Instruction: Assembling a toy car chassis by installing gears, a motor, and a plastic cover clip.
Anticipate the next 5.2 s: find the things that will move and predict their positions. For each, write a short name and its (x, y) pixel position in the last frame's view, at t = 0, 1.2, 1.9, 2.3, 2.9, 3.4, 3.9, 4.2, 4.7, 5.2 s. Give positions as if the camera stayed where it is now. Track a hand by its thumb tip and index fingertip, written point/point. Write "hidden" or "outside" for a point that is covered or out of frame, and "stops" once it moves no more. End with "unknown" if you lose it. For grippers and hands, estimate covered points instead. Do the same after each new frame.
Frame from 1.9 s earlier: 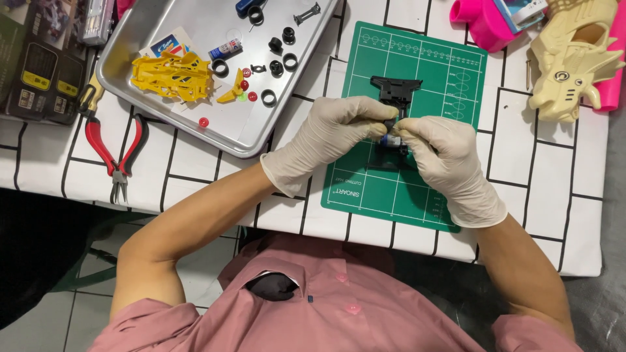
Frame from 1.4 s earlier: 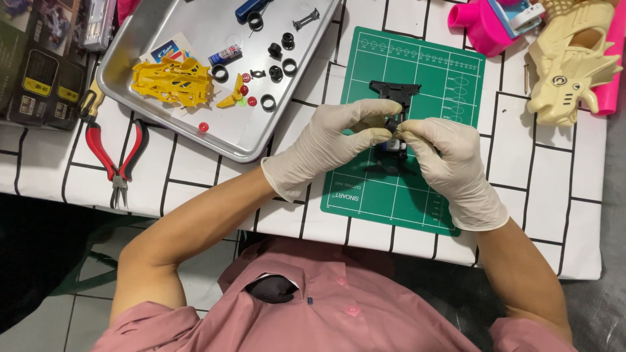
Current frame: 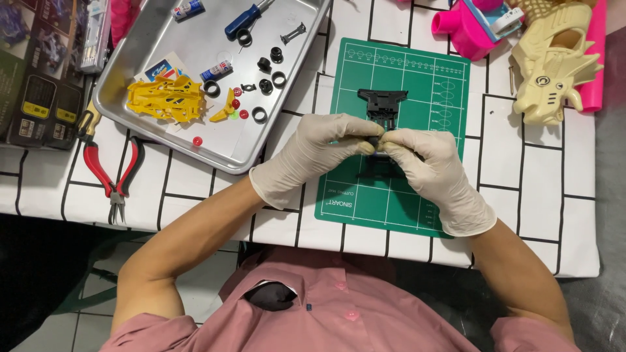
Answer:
black wheel with metal axle: (376, 143) (383, 148) (381, 151) (385, 142) (384, 148) (383, 151) (384, 145) (402, 122) (416, 108) (419, 107)
left hand: (380, 146)/(384, 125) (381, 151)/(389, 133) (373, 145)/(371, 153) (378, 138)/(387, 129) (378, 146)/(389, 135) (375, 153)/(386, 137) (380, 147)/(386, 127) (326, 77)/(318, 54) (308, 81)/(277, 87) (304, 79)/(282, 83)
right hand: (383, 141)/(382, 140) (386, 149)/(384, 157) (384, 151)/(378, 148) (394, 144)/(392, 144) (392, 150)/(388, 157) (390, 151)/(387, 159) (393, 150)/(390, 146) (413, 130)/(409, 122) (424, 118)/(422, 108) (427, 116)/(425, 107)

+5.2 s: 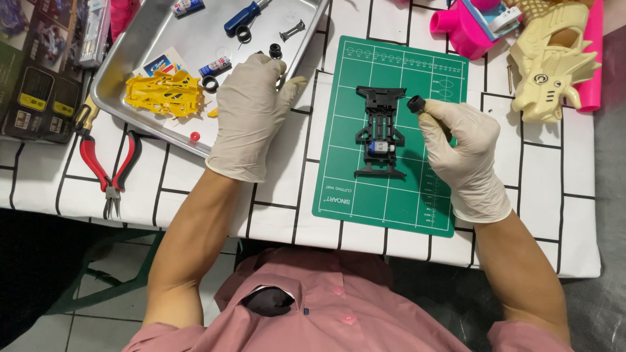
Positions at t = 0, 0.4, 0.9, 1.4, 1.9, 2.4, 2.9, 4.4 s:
black wheel with metal axle: (416, 104) (403, 117) (394, 126) (395, 126) (388, 132) (387, 135) (387, 133) (384, 140)
black rubber tire: hidden (338, 86) (383, 124) (389, 124) (385, 132) (384, 135) (385, 133) (382, 140)
left hand: (301, 77)/(279, 80) (331, 91)/(346, 68) (388, 131)/(391, 103) (390, 126)/(395, 105) (388, 139)/(391, 116) (389, 141)/(395, 119) (388, 141)/(391, 115) (389, 148)/(391, 122)
right hand: (424, 112)/(421, 103) (413, 117)/(409, 115) (401, 127)/(398, 123) (399, 131)/(397, 125) (395, 135)/(395, 136) (392, 137)/(391, 140) (393, 135)/(392, 137) (391, 139)/(388, 141)

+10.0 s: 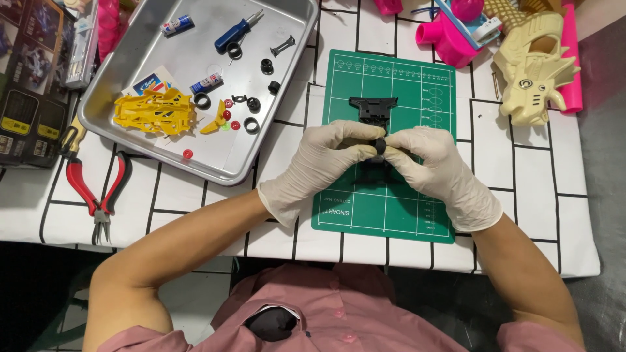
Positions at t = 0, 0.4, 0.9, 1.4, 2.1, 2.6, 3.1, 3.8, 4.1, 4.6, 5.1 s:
black wheel with metal axle: (380, 146) (379, 153) (383, 145) (382, 144) (379, 156) (379, 159) (382, 151) (380, 145) (378, 153) (378, 157) (375, 128)
black rubber tire: (380, 146) (379, 153) (383, 145) (382, 144) (379, 156) (379, 159) (382, 151) (380, 145) (378, 153) (378, 157) (372, 128)
left hand: (387, 154)/(386, 131) (383, 160)/(380, 137) (387, 152)/(387, 130) (388, 151)/(387, 126) (384, 166)/(379, 143) (383, 171)/(378, 148) (386, 159)/(384, 135) (380, 151)/(380, 129) (381, 159)/(378, 139) (382, 164)/(380, 145) (377, 133)/(376, 111)
right hand: (382, 145)/(382, 149) (382, 154)/(381, 157) (383, 147)/(383, 149) (390, 148)/(387, 149) (382, 157)/(382, 165) (379, 160)/(380, 168) (381, 151)/(386, 158) (387, 150)/(386, 150) (383, 155)/(380, 154) (383, 160)/(380, 155) (399, 134)/(407, 128)

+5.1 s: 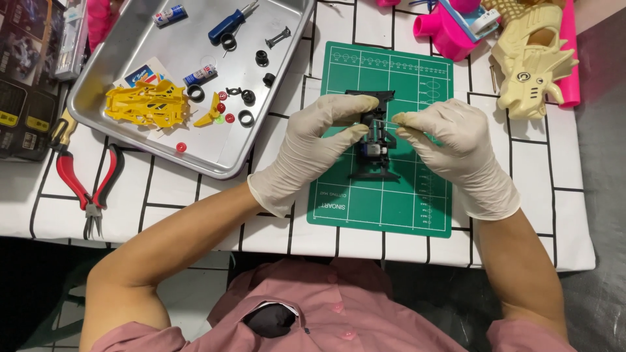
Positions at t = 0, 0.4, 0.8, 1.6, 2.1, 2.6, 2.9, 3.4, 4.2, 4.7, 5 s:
black wheel with metal axle: (371, 119) (375, 131) (378, 141) (412, 113) (423, 107) (420, 109) (419, 111) (416, 112) (418, 111) (413, 116) (409, 120)
black rubber tire: (368, 119) (369, 131) (377, 142) hidden hidden hidden hidden hidden hidden hidden (409, 120)
black wheel hub: (268, 80) (268, 80) (268, 80) (268, 78) (268, 77) (270, 62) (325, 90) hidden hidden hidden hidden
left hand: (372, 124)/(371, 102) (375, 138)/(377, 113) (381, 155)/(382, 130) (309, 56)/(316, 48) (261, 77)/(269, 68) (268, 65)/(263, 63) (307, 85)/(328, 70) (346, 125)/(356, 115) (351, 125)/(355, 115) (350, 125)/(357, 114) (351, 122)/(360, 110)
right hand: (395, 126)/(403, 120) (393, 132)/(399, 130) (383, 139)/(389, 132) (410, 114)/(407, 108) (417, 110)/(411, 98) (414, 108)/(411, 103) (412, 109)/(408, 104) (409, 109)/(405, 105) (412, 109)/(407, 104) (404, 117)/(401, 110) (401, 124)/(399, 112)

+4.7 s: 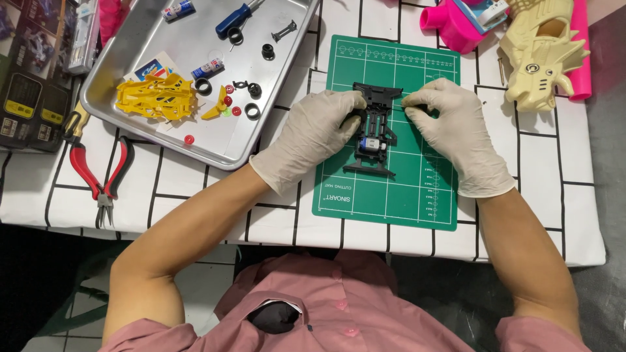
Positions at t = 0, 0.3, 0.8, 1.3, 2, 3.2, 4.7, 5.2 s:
black wheel with metal axle: (419, 109) (414, 112) (412, 113) (409, 113) (414, 116) (404, 112) (405, 101) (409, 98)
black rubber tire: hidden (414, 112) (414, 113) (411, 113) (416, 116) (405, 112) (405, 101) (409, 98)
left hand: (355, 117)/(362, 106) (356, 114)/(365, 102) (351, 112)/(362, 100) (353, 114)/(362, 101) (356, 115)/(366, 103) (356, 114)/(365, 99) (370, 103)/(371, 88) (357, 93)/(365, 82)
right hand: (409, 109)/(406, 103) (406, 117)/(404, 104) (401, 118)/(398, 105) (396, 120)/(401, 102) (401, 121)/(401, 107) (396, 122)/(401, 103) (395, 110)/(409, 88) (403, 106)/(423, 85)

